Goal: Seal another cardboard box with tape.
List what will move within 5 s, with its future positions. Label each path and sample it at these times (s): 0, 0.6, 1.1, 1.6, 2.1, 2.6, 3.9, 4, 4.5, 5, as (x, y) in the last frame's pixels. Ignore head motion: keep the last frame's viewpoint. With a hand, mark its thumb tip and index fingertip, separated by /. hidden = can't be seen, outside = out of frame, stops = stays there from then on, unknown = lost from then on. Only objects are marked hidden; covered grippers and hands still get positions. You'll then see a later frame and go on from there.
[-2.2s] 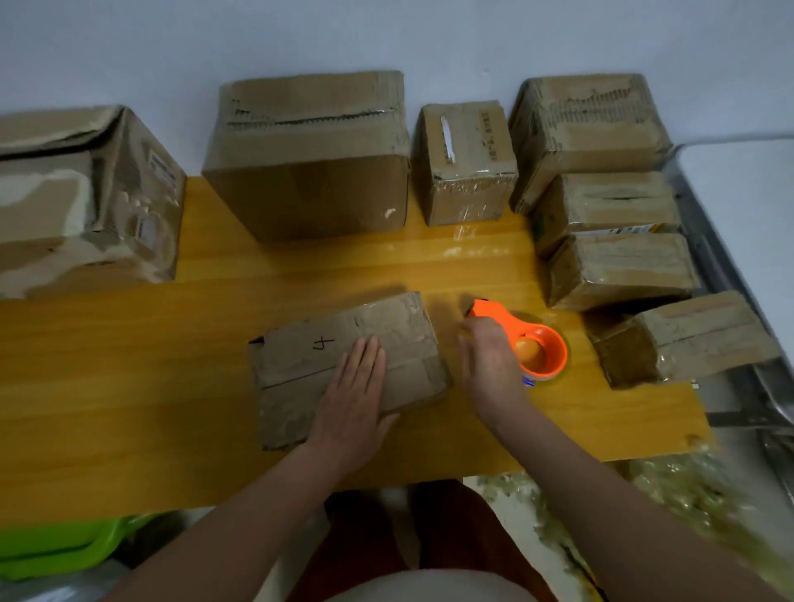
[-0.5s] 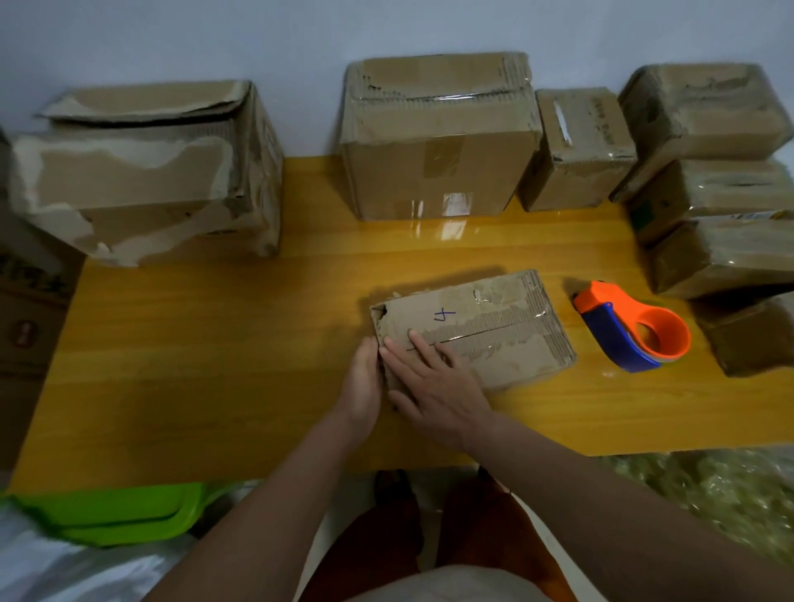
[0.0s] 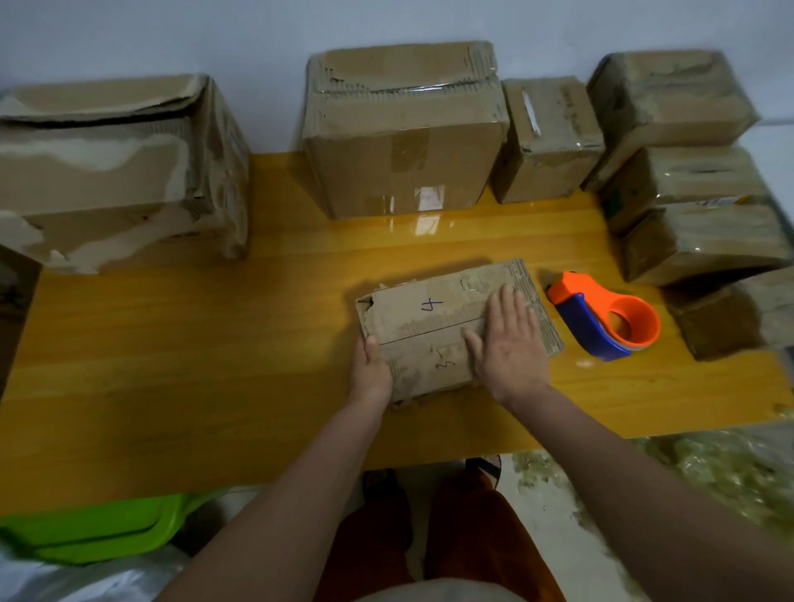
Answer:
small cardboard box marked 4: (454, 331) (441, 315) (428, 321) (422, 265) stops
orange and blue tape dispenser: (603, 317) (603, 317) (603, 317) (603, 317) (599, 311) (548, 320) (561, 372) (564, 369) (526, 358) (549, 365)
left hand: (366, 333)/(364, 327) (361, 279)/(353, 262) (501, 411)/(469, 313) (440, 341)/(458, 297) (438, 327)/(453, 283) (491, 297)/(507, 258) (445, 344)/(450, 347) (439, 347)/(442, 348) (405, 341)/(414, 351) (384, 356)/(389, 357)
right hand: (469, 327)/(496, 290) (515, 313)/(513, 338) (508, 325)/(525, 333) (479, 312)/(484, 314) (586, 332)/(613, 323) (577, 352)/(572, 347) (563, 394)/(558, 379) (564, 392)/(555, 375) (511, 373)/(525, 353) (531, 384)/(542, 368)

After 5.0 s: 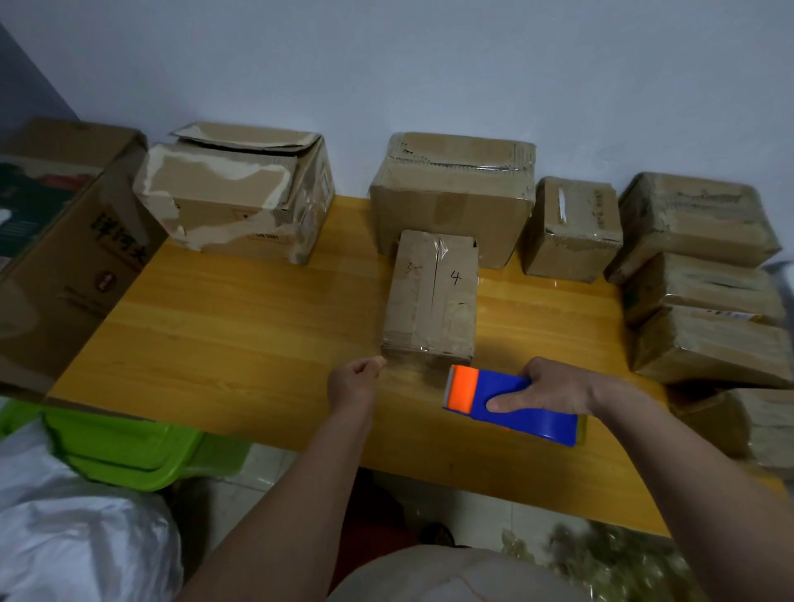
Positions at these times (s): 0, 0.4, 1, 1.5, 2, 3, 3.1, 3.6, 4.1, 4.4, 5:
small cardboard box marked 4: (433, 295) (433, 295) (433, 295) (433, 295) (431, 295) (431, 301) (431, 300) (433, 299) (421, 304) (411, 317) (404, 324)
orange and blue tape dispenser: (514, 405) (500, 373) (488, 345) (488, 347) (488, 350) (542, 363) (544, 362) (573, 362) (600, 340) (582, 358) (577, 382)
left hand: (377, 359)/(381, 361) (367, 338)/(372, 343) (366, 326)/(370, 332) (371, 336)/(382, 354) (386, 369)/(400, 320) (431, 408)/(452, 336) (430, 406)/(454, 337) (431, 405)/(450, 334) (443, 402)/(434, 335) (475, 404)/(444, 342) (454, 394)/(455, 337)
right hand: (485, 406)/(504, 402) (465, 367)/(496, 371) (453, 343)/(484, 341) (453, 345)/(486, 348) (453, 343)/(483, 351) (509, 355)/(540, 369) (511, 355)/(542, 369) (537, 357)/(572, 370) (550, 340)/(552, 342) (559, 353)/(591, 355) (523, 348)/(523, 353)

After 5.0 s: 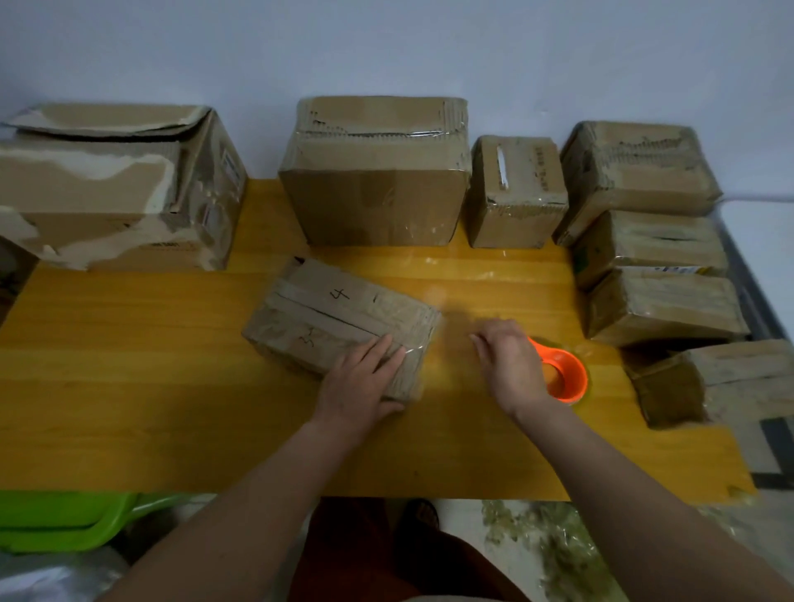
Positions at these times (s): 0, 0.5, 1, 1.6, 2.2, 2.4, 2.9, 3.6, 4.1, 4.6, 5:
small cardboard box marked 4: (344, 329) (337, 338) (337, 340) (338, 340) (341, 341) (344, 345) (346, 348) (340, 355) (338, 366) (340, 372) (343, 378)
left hand: (408, 402)/(402, 338) (412, 400)/(395, 332) (424, 389)/(395, 325) (423, 403)/(420, 301) (425, 379)/(412, 283) (426, 379)/(411, 284) (421, 386)/(410, 282) (403, 402)/(405, 301) (413, 403)/(403, 302) (406, 400)/(402, 304) (350, 349)/(316, 294)
right hand: (476, 341)/(477, 345) (421, 303)/(423, 307) (428, 297)/(430, 291) (456, 321)/(451, 308) (422, 315)/(422, 302) (428, 303)/(434, 297) (414, 301)/(423, 289) (421, 363)/(419, 349) (435, 344)/(419, 348) (435, 366)/(452, 366) (387, 343)/(399, 320)

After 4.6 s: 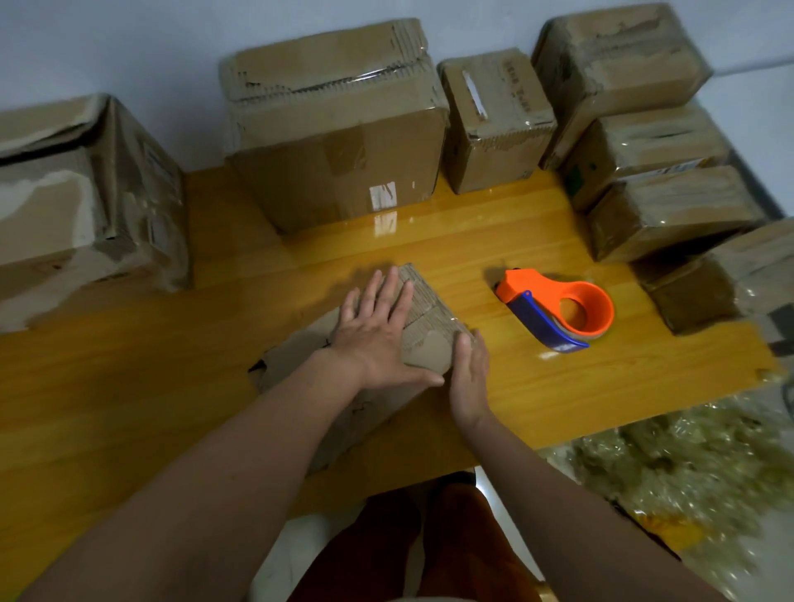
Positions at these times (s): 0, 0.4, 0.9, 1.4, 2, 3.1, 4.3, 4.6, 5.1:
small cardboard box marked 4: (360, 365) (366, 369) (381, 352) (357, 350) (358, 327) (362, 328) stops
orange and blue tape dispenser: (555, 309) (555, 309) (555, 309) (555, 309) (543, 294) (521, 323) (482, 309) (481, 307) (517, 399)
left hand: (443, 379)/(408, 276) (367, 340)/(309, 289) (372, 434)/(400, 357) (448, 385)/(435, 323) (467, 325)/(428, 266) (458, 245)/(457, 251) (418, 242)/(382, 230) (425, 248)/(424, 244) (419, 236)/(414, 256)
right hand: (462, 333)/(475, 327) (407, 325)/(412, 294) (461, 362)/(467, 355) (494, 305)/(499, 281) (551, 325)/(559, 329) (519, 328)/(510, 336) (457, 283)/(469, 320) (458, 283)/(473, 317) (499, 385)/(511, 414)

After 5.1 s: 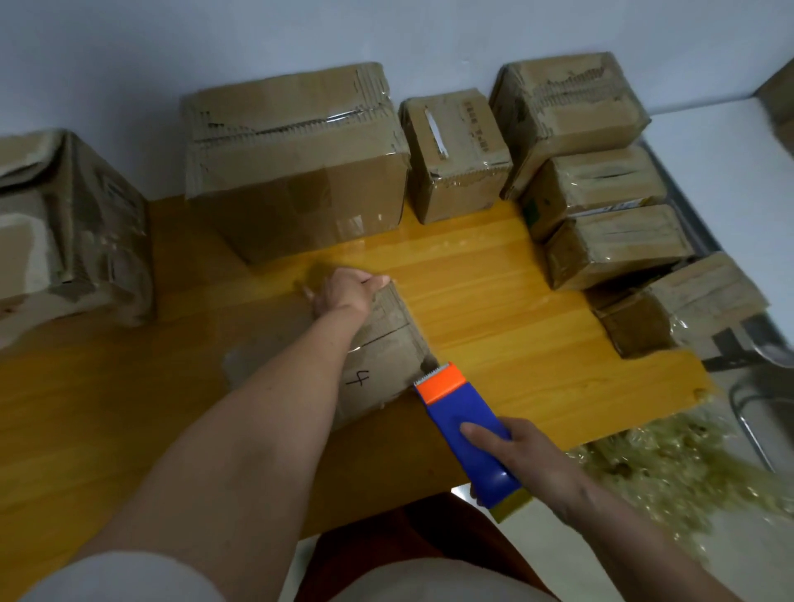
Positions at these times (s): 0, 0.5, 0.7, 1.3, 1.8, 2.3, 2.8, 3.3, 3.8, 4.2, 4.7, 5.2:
small cardboard box marked 4: (333, 359) (328, 371) (326, 367) (326, 351) (309, 328) (296, 310) (317, 335) (316, 333) (314, 335) (306, 344) stops
orange and blue tape dispenser: (473, 437) (480, 434) (480, 423) (498, 411) (472, 365) (439, 329) (456, 367) (469, 363) (509, 338) stops
left hand: (384, 273)/(379, 291) (411, 414)/(418, 334) (419, 380)/(418, 322) (412, 345)/(408, 292) (387, 300)/(385, 255) (362, 265)/(358, 230) (414, 327)/(379, 269) (411, 313)/(363, 267) (414, 324)/(362, 268) (389, 353)/(361, 281) (406, 351)/(342, 285) (389, 354)/(344, 294)
right hand: (456, 426)/(468, 451) (468, 419)/(465, 436) (471, 401)/(464, 424) (491, 394)/(488, 422) (464, 345)/(458, 376) (432, 310)/(431, 337) (435, 346)/(465, 367) (447, 341)/(469, 355) (491, 346)/(518, 340) (447, 344)/(440, 340) (424, 350)/(416, 333) (402, 331)/(410, 319)

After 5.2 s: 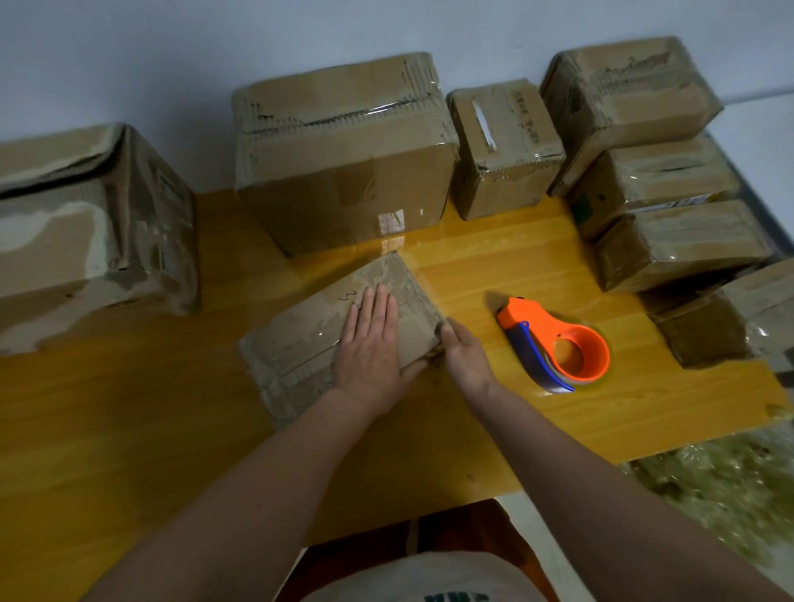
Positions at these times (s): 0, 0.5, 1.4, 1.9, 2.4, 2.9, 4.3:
small cardboard box marked 4: (342, 341) (338, 340) (340, 333) (338, 334) (338, 339) (339, 333) (62, 451)
left hand: (431, 350)/(386, 287) (427, 359)/(386, 291) (413, 364)/(390, 293) (410, 365)/(364, 289) (409, 361)/(359, 292) (355, 352)/(272, 303) outside
right hand: (443, 327)/(451, 316) (422, 309)/(416, 298) (394, 268)/(399, 242) (377, 267)/(376, 256) (390, 274)/(390, 263) (431, 314)/(420, 303) (169, 438)/(158, 425)

